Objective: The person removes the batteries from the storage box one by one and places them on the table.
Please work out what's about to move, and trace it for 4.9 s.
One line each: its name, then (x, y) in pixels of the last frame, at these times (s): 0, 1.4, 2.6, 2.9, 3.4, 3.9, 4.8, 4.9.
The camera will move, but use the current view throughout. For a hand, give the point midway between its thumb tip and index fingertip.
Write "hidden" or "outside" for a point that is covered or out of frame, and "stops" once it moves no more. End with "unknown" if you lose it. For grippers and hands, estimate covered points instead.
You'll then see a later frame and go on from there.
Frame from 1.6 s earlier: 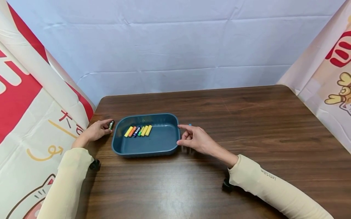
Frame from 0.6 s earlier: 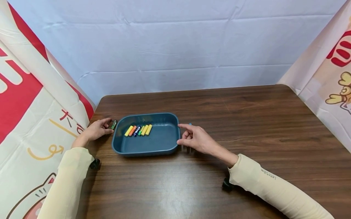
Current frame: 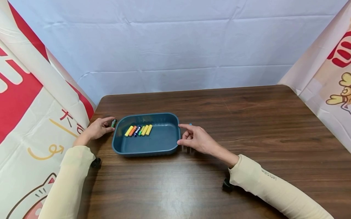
left hand: (119, 124) (113, 123) (115, 127) (117, 131) (119, 136) (121, 139) stops
right hand: (182, 134) (182, 134) (182, 131) (179, 127) (165, 123) (157, 124) (153, 129) (153, 130)

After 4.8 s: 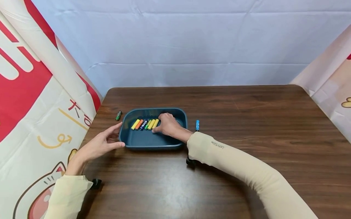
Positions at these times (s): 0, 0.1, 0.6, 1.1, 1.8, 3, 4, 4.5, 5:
yellow battery: (155, 124) (155, 124) (155, 124) (155, 124) (159, 117) (206, 124) (204, 126) stops
right hand: (159, 125) (159, 126) (159, 127) (159, 126) (163, 119) (210, 125) stops

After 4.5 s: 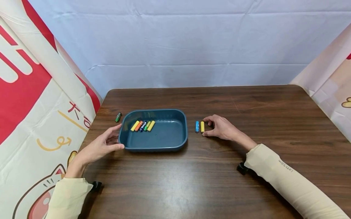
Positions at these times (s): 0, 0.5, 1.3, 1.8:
right hand: (207, 127) (207, 127) (198, 113) (171, 112)

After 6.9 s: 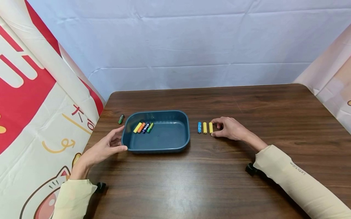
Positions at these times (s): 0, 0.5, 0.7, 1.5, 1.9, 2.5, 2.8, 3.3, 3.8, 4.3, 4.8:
right hand: (215, 129) (215, 129) (215, 128) (216, 128) (216, 123) (177, 112) (162, 116) (156, 124) (155, 129) stops

